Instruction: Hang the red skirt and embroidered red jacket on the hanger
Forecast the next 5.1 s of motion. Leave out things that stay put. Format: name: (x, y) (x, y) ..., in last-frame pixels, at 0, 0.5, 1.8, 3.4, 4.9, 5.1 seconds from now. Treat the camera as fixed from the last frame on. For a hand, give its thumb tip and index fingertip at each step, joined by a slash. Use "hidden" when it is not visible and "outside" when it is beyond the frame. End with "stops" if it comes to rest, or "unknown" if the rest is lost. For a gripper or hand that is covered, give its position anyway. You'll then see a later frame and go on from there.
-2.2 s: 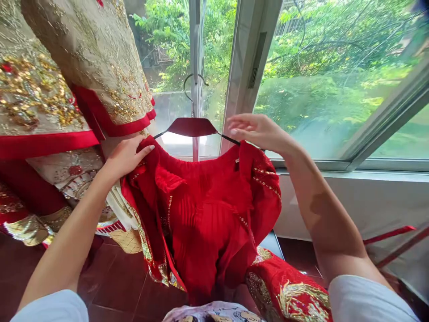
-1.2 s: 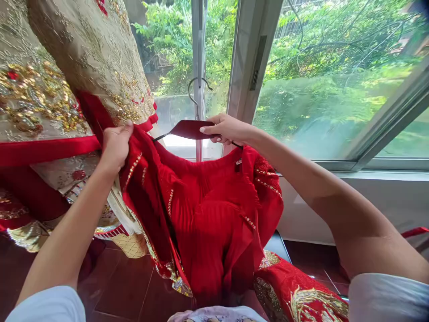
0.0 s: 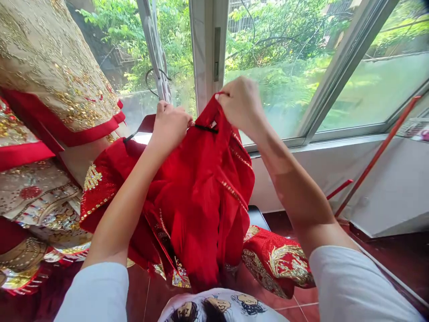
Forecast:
red pleated skirt: (191, 201) (186, 212) (186, 190) (191, 191) (186, 189) (187, 195)
left hand: (191, 120)/(191, 129) (189, 126)/(194, 125) (156, 217)/(155, 231) (182, 214)/(187, 218) (182, 206)/(185, 214) (174, 210)/(179, 208)
right hand: (221, 102)/(219, 116) (207, 146)/(209, 133) (183, 205)/(182, 203) (179, 208)/(180, 218) (174, 198)/(171, 205) (187, 215)/(184, 217)

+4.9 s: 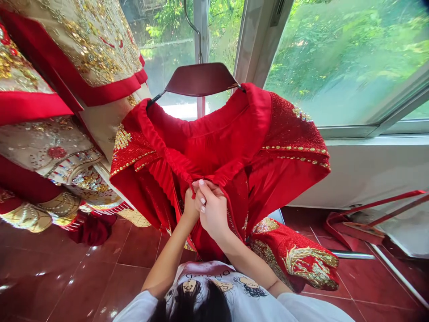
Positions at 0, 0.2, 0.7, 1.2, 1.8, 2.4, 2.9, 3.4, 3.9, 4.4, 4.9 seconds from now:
red pleated skirt: (211, 170) (211, 177) (210, 177) (211, 179) (210, 175) (213, 179) (212, 178) (208, 184) (208, 185) (210, 184) (209, 188)
left hand: (202, 187)/(205, 196) (195, 191)/(199, 190) (208, 201)/(210, 219) (188, 203)/(195, 203) (199, 188)/(191, 186) (97, 228)/(107, 222) (211, 196)/(210, 205) (122, 134)/(124, 145) (217, 155)/(217, 140) (214, 149)/(213, 145) (206, 148)/(194, 150)
right hand: (200, 180)/(194, 187) (215, 202)/(209, 202) (209, 195)/(213, 210) (203, 204)/(200, 208) (204, 207)/(200, 211) (208, 205)/(204, 212) (208, 203)/(204, 205) (272, 140)/(264, 142) (250, 149)/(244, 151) (232, 149)/(230, 155) (223, 144)/(230, 146)

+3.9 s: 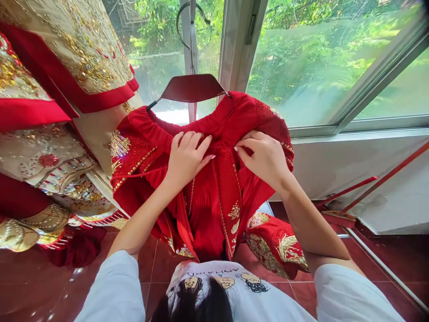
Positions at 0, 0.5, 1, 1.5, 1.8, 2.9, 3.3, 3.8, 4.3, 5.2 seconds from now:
left hand: (212, 155)/(210, 141) (209, 149)/(208, 146) (202, 147)/(191, 150) (168, 141)/(162, 145) (166, 120)/(167, 124) (201, 134)/(201, 134) (176, 134)/(176, 134) (181, 133)/(174, 127) (180, 136)/(171, 126) (134, 88)/(130, 122)
right hand: (239, 147)/(235, 150) (225, 148)/(223, 153) (218, 143)/(223, 145) (229, 141)/(233, 131) (217, 141)/(212, 127) (202, 130)/(204, 91) (216, 129)/(207, 102) (218, 130)/(206, 116) (217, 134)/(215, 126) (242, 102)/(234, 114)

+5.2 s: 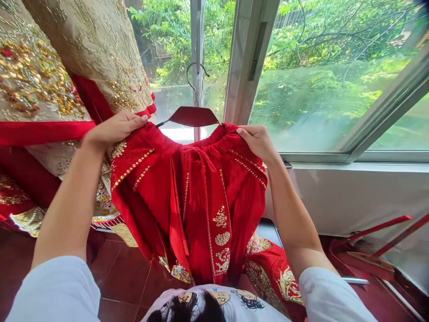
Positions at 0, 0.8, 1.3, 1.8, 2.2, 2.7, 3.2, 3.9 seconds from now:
red pleated skirt: (198, 197) (199, 202) (202, 197) (199, 200) (200, 200) (200, 204) stops
left hand: (151, 116)/(145, 139) (152, 138)/(149, 135) (163, 155)/(155, 144) (179, 156)/(181, 156) (187, 170)/(182, 167) (192, 174)/(193, 174) (191, 179)/(195, 180) (193, 184)/(196, 181)
right hand: (236, 130)/(231, 138) (232, 131)/(232, 141) (247, 131)/(249, 141) (219, 155)/(219, 166) (216, 167)/(214, 167) (197, 168)/(196, 168) (192, 173)/(193, 181) (190, 168)/(190, 176)

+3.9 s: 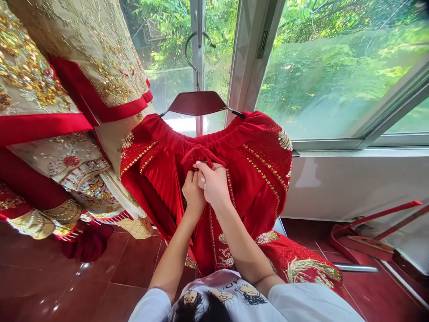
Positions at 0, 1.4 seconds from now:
red pleated skirt: (206, 201) (213, 192)
left hand: (197, 178)/(200, 175) (171, 192)/(162, 186)
right hand: (194, 163)/(194, 171) (263, 166)/(266, 167)

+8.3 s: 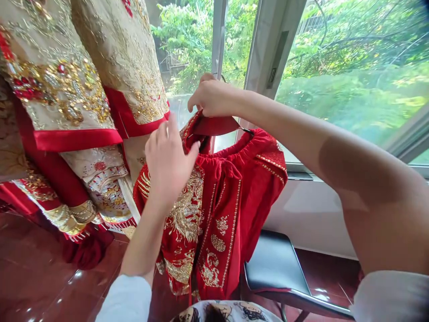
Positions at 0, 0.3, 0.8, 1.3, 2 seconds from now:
red jacket with gold embroidery: (178, 219) (176, 212) (178, 210) (180, 208) (178, 204)
left hand: (194, 146)/(185, 124) (194, 137)/(196, 137) unknown
right hand: (204, 109)/(189, 115) (206, 112)/(192, 118) (195, 84)/(179, 80) (216, 149)/(221, 135) (230, 135)/(238, 119)

